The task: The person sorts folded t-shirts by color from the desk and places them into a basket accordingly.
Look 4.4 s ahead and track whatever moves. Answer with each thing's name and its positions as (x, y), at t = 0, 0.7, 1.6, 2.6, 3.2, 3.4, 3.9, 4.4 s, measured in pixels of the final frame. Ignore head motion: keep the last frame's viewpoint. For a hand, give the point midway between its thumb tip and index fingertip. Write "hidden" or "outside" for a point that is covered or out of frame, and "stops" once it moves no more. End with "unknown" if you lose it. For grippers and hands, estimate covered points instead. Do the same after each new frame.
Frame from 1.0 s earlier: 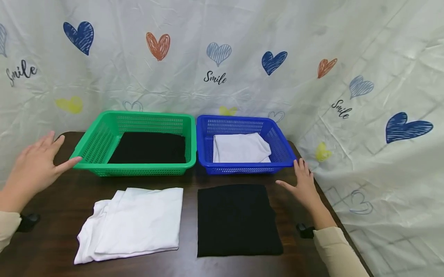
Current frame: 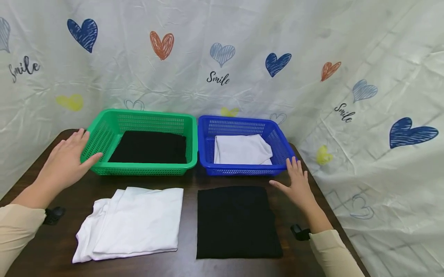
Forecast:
left hand: (100, 142) (114, 145) unknown
right hand: (286, 170) (278, 170) (265, 172) (261, 176) (258, 178) unknown

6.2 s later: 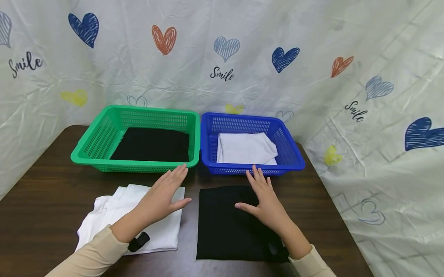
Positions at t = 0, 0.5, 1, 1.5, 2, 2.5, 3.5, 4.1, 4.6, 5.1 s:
left hand: (194, 185) (200, 192) (203, 198) (208, 206) (208, 211) (210, 215) (208, 209) (210, 209) stops

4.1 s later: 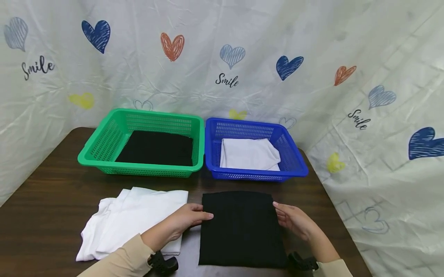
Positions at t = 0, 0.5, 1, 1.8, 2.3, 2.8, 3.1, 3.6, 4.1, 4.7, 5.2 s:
folded black t-shirt: (241, 228) (241, 228) (242, 228) (240, 229) (241, 220) (231, 202) (221, 185) (204, 158) (185, 138) (167, 115) (156, 110)
left hand: (212, 213) (213, 212) (215, 215) (220, 218) (218, 209) (204, 190) (193, 173) (178, 145) (158, 120) (143, 100) (131, 94)
right hand: (280, 205) (273, 208) (270, 213) (271, 216) (273, 208) (268, 187) (259, 171) (245, 144) (228, 125) (206, 104) (194, 101)

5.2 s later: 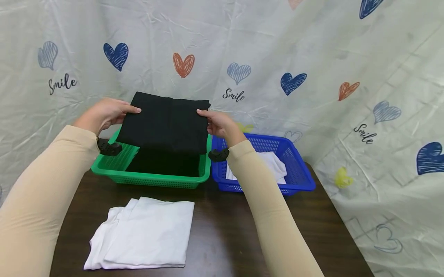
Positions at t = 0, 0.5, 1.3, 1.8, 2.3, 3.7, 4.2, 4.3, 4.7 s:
folded black t-shirt: (166, 122) (165, 142) (164, 154) (163, 157) stops
left hand: (145, 107) (145, 129) (143, 142) (142, 147) (138, 149) (111, 180) (98, 203) (97, 207) (93, 224)
right hand: (202, 113) (195, 131) (192, 144) (195, 148) (200, 149) (228, 189) (222, 213) (219, 218) (211, 232)

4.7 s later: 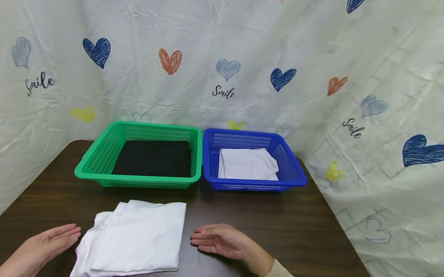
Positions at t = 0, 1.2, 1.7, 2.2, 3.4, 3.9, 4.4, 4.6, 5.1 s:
folded white t-shirt: (133, 238) (133, 238) (134, 237) (134, 237) (138, 236) (147, 228) (161, 218) (166, 213) (180, 196)
left hand: (78, 231) (86, 240) (94, 241) (101, 241) (107, 241) (116, 233) (131, 218) (136, 212) (152, 193)
right hand: (203, 233) (189, 231) (183, 228) (176, 227) (174, 229) (187, 223) (202, 214) (206, 208) (221, 191)

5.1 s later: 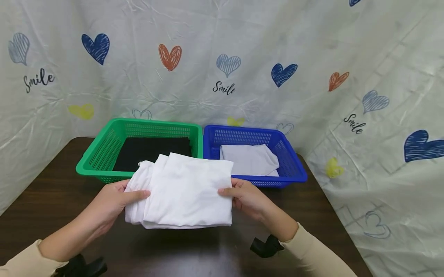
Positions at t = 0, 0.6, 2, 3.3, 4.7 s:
folded white t-shirt: (181, 192) (201, 167) (232, 136) (250, 126) hidden
left hand: (153, 190) (175, 164) (209, 131) (229, 119) unknown
right hand: (222, 188) (238, 167) (267, 131) (284, 116) unknown

